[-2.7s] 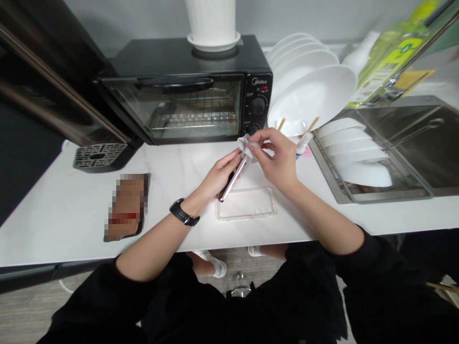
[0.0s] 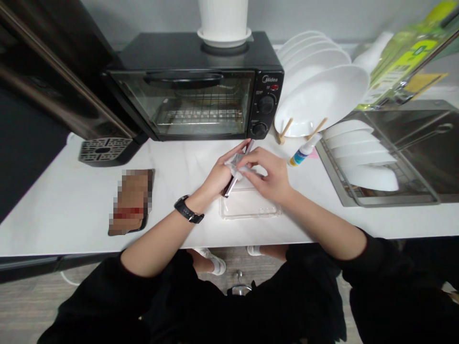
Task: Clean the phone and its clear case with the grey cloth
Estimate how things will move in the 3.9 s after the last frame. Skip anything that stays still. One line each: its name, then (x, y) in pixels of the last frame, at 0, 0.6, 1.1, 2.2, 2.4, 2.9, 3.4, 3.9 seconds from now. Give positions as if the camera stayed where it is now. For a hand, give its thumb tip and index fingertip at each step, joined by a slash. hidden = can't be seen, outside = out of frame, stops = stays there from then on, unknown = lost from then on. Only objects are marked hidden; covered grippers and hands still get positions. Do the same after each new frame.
light pink smartphone: hidden (235, 172) (222, 172) (224, 136) (233, 150) (237, 164) stops
grey cloth: (237, 165) (252, 147) (260, 158) (264, 143) (270, 135) (251, 157) (248, 166) (248, 163)
right hand: (240, 171)/(238, 169) (254, 148)/(251, 145) (251, 147)/(246, 146) (256, 142)/(255, 137) (264, 138)/(267, 117) (252, 157)/(251, 153) (250, 167)/(245, 161) (250, 167)/(246, 161)

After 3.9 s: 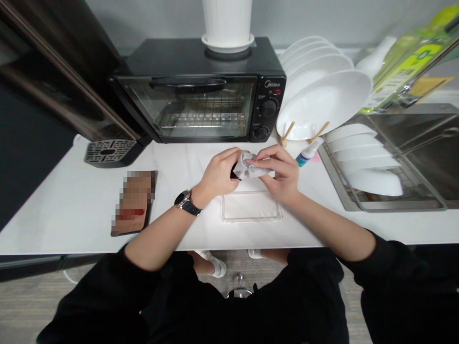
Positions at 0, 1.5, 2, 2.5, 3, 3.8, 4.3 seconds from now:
grey cloth: (250, 166) (243, 182) (253, 163) (244, 181) (248, 178) (245, 183) (249, 173)
left hand: (243, 172)/(247, 166) (253, 178)/(254, 159) (247, 171)/(245, 168) (254, 176)/(253, 159) (253, 175)/(253, 159) (254, 177)/(254, 159) (251, 174)/(253, 160)
right hand: (252, 170)/(247, 165) (245, 185)/(237, 183) (255, 162)/(254, 156) (246, 185)/(239, 181) (249, 180)/(243, 176) (246, 186)/(239, 183) (251, 174)/(246, 171)

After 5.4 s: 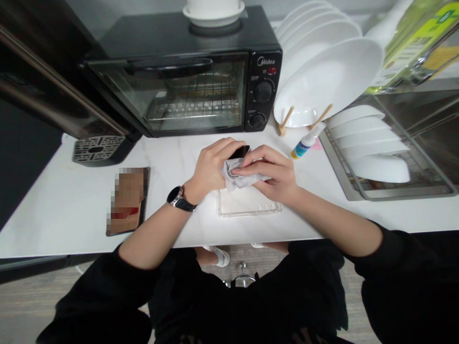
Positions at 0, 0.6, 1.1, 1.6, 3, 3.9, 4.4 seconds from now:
light pink smartphone: (237, 157) (232, 165) (236, 157) (232, 167) (231, 169) (230, 173) (236, 162)
grey cloth: (239, 174) (247, 156) (239, 174) (248, 154) (246, 159) (246, 167) (242, 171)
left hand: (248, 168)/(249, 151) (241, 167)/(240, 159) (250, 169)/(248, 150) (242, 169)/(241, 161) (244, 178)/(239, 164) (248, 175)/(251, 157) (250, 170)/(249, 151)
right hand: (241, 177)/(234, 174) (248, 159)/(246, 153) (241, 178)/(231, 177) (250, 157)/(248, 150) (248, 163)/(245, 156) (250, 172)/(243, 167) (247, 174)/(239, 171)

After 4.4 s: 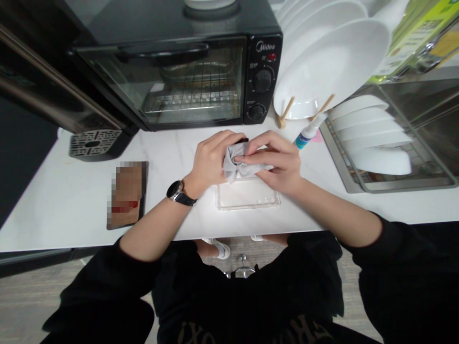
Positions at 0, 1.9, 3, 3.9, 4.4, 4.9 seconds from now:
light pink smartphone: (235, 155) (227, 165) (225, 167) (227, 167) (231, 153) (227, 169)
grey cloth: (240, 163) (232, 159) (233, 158) (248, 140) (219, 186) (244, 143)
left hand: (249, 163)/(248, 144) (241, 132)/(239, 154) (241, 133)/(238, 154) (241, 144)/(238, 158) (234, 126)/(236, 150) (244, 139)/(242, 155)
right hand: (246, 167)/(237, 163) (237, 167)/(226, 161) (238, 167)/(227, 163) (255, 142)/(243, 134) (221, 194)/(221, 192) (250, 151)/(236, 148)

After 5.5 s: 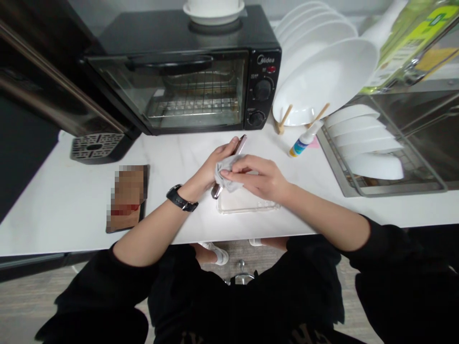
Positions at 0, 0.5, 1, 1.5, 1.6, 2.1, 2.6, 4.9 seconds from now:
grey cloth: (227, 174) (221, 186) (247, 143) (230, 170) (223, 183) (236, 159) (237, 156) (235, 162)
right hand: (231, 180)/(225, 178) (227, 193)/(217, 191) (257, 149)/(242, 139) (236, 177)/(223, 175) (228, 188)/(219, 188) (243, 165)/(228, 164) (246, 163)/(230, 157) (242, 167)/(227, 164)

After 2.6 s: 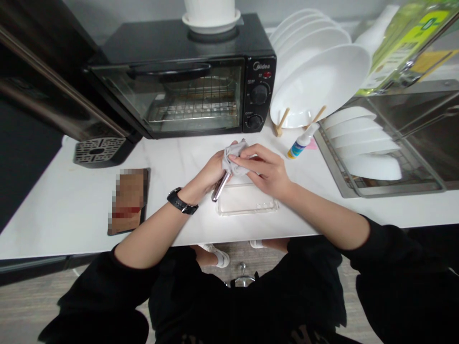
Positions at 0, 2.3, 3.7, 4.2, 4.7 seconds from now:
right hand: (244, 165)/(228, 160) (240, 169)/(225, 167) (243, 165)/(229, 160) (243, 167)/(227, 166) (240, 170)/(224, 168)

